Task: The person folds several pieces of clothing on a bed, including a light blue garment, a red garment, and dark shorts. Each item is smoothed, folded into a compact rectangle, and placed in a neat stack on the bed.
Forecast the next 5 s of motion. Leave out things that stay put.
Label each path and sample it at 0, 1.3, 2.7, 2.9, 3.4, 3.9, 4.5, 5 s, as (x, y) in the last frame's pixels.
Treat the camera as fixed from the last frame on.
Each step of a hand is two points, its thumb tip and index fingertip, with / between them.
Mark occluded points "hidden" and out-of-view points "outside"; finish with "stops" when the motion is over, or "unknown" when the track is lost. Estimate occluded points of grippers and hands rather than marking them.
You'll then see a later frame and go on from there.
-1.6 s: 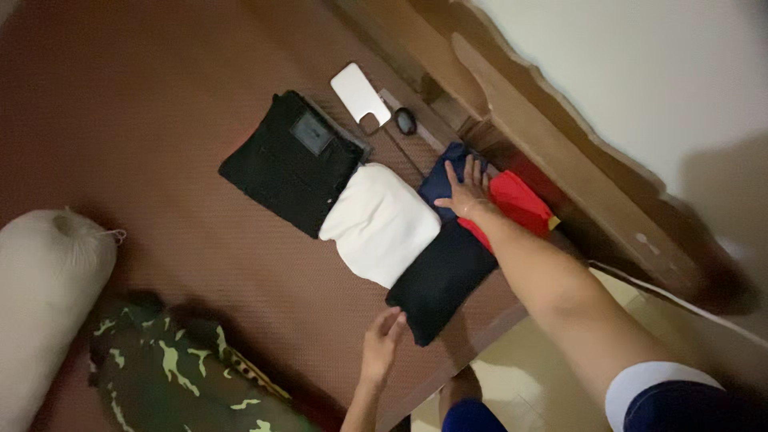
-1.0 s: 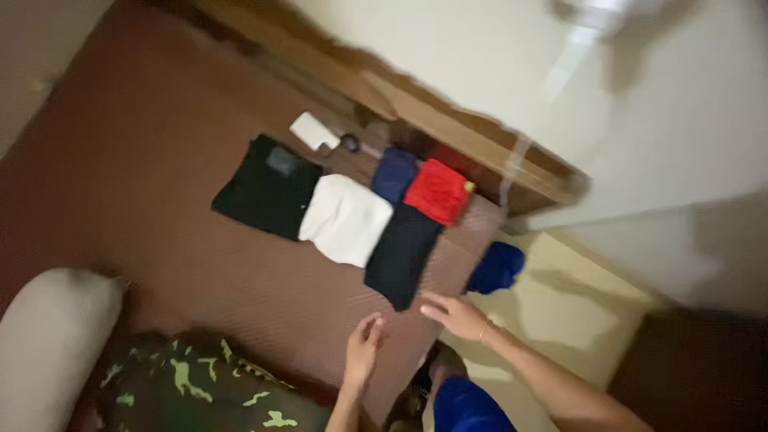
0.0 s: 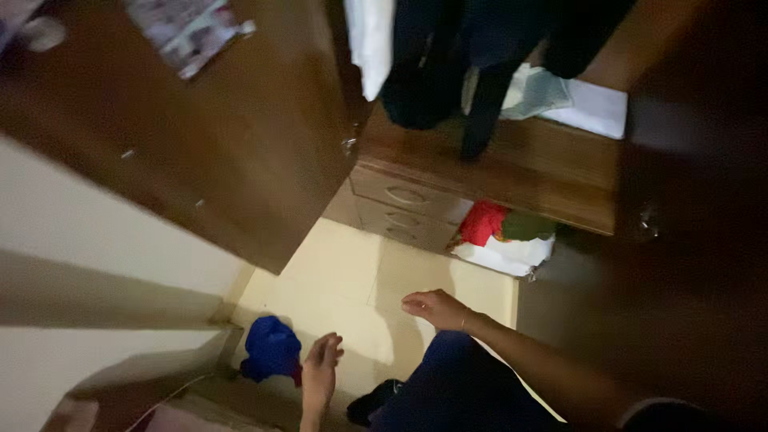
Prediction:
black shorts: (420, 98) (399, 163) outside outside outside outside outside outside
left hand: (332, 341)/(334, 338) (370, 257)/(381, 253) outside outside outside outside outside outside
right hand: (406, 308)/(405, 304) (403, 179)/(402, 168) (312, 399)/(290, 404) (324, 378)/(306, 397) (372, 353)/(354, 380) (381, 431)/(362, 388) outside (410, 361)/(383, 364)

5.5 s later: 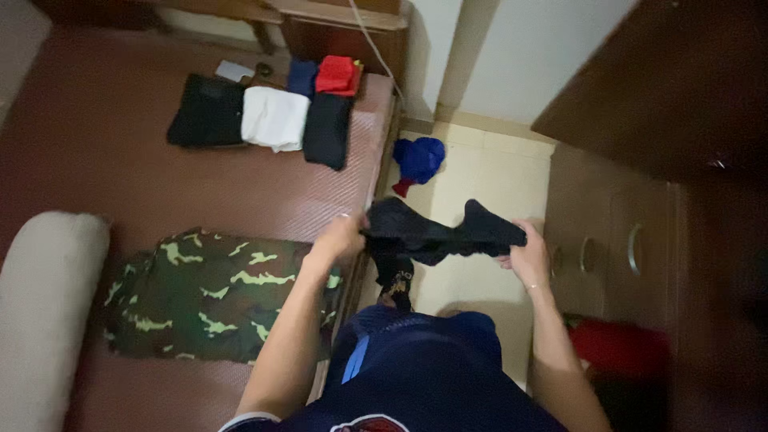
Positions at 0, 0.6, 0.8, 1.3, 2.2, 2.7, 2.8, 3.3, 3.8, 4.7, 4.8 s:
black shorts: (434, 235) (421, 263) (421, 252) (426, 194) (432, 159) (450, 167) (446, 174) (461, 198) (445, 180) (439, 180) (435, 179)
left hand: (356, 238)/(363, 223) (327, 229)/(329, 216) (308, 230)/(313, 216) (356, 176)/(375, 165) (341, 104)/(335, 111) (371, 130)/(365, 117) (349, 129)/(344, 123) (374, 165)/(386, 170) (364, 148)/(346, 147) (429, 164)/(416, 162) (421, 161)/(407, 153)
right hand: (515, 246)/(510, 225) (516, 248)/(516, 228) (524, 239)/(528, 225) (506, 166)/(504, 161) (584, 138)/(589, 129) (549, 148)/(551, 125) (569, 152)/(573, 129) (550, 163)/(536, 170) (561, 171)/(559, 166) (437, 189)/(451, 180) (452, 188)/(463, 178)

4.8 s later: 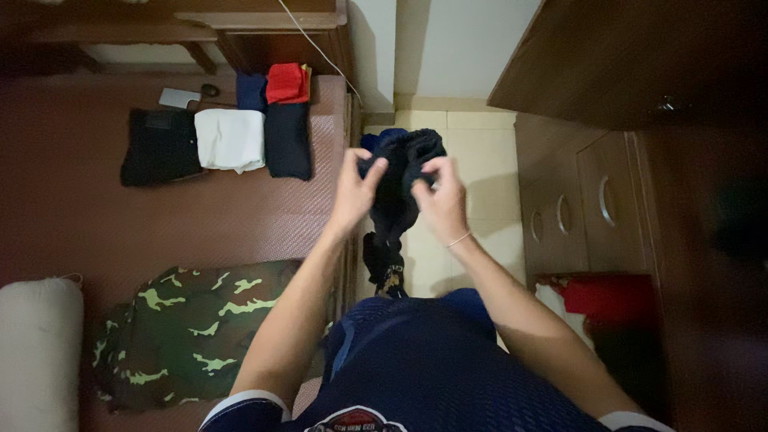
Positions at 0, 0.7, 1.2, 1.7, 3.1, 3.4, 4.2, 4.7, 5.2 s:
black shorts: (401, 178) (416, 211) (402, 221) (393, 200) (375, 203) (362, 190) (295, 234) (187, 309) (66, 382)
left hand: (383, 162)/(368, 157) (333, 165)/(340, 159) (380, 182)/(385, 167) (379, 204)/(377, 159) (326, 206)/(341, 179) (316, 204)/(318, 175) (261, 251)/(228, 239) (155, 352)/(129, 332) (11, 424)/outside
right hand: (419, 183)/(427, 171) (450, 193)/(446, 193) (437, 204)/(434, 204) (396, 227)/(404, 211) (415, 180)/(424, 166) (398, 164)/(405, 146) (299, 187)/(272, 173) (188, 247)/(157, 262) (53, 287)/(13, 304)

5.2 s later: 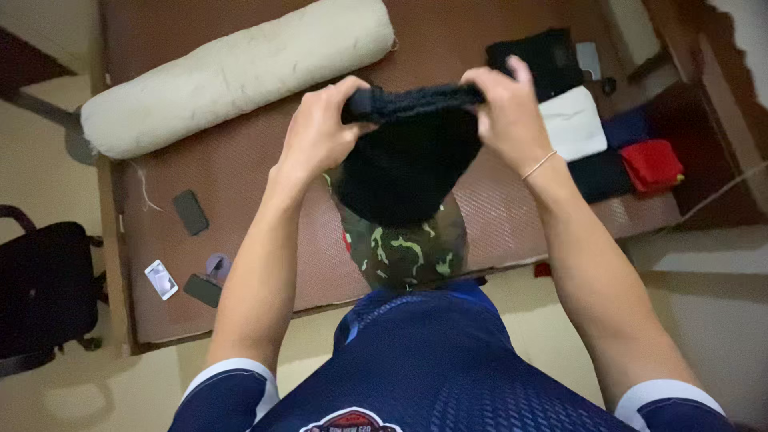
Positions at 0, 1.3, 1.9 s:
black shorts: (404, 152) (395, 122) (385, 173)
left hand: (373, 132)/(370, 98) (354, 76)/(347, 48) (393, 242)/(399, 224)
right hand: (478, 110)/(462, 90) (429, 50)/(419, 35) (447, 223)/(440, 214)

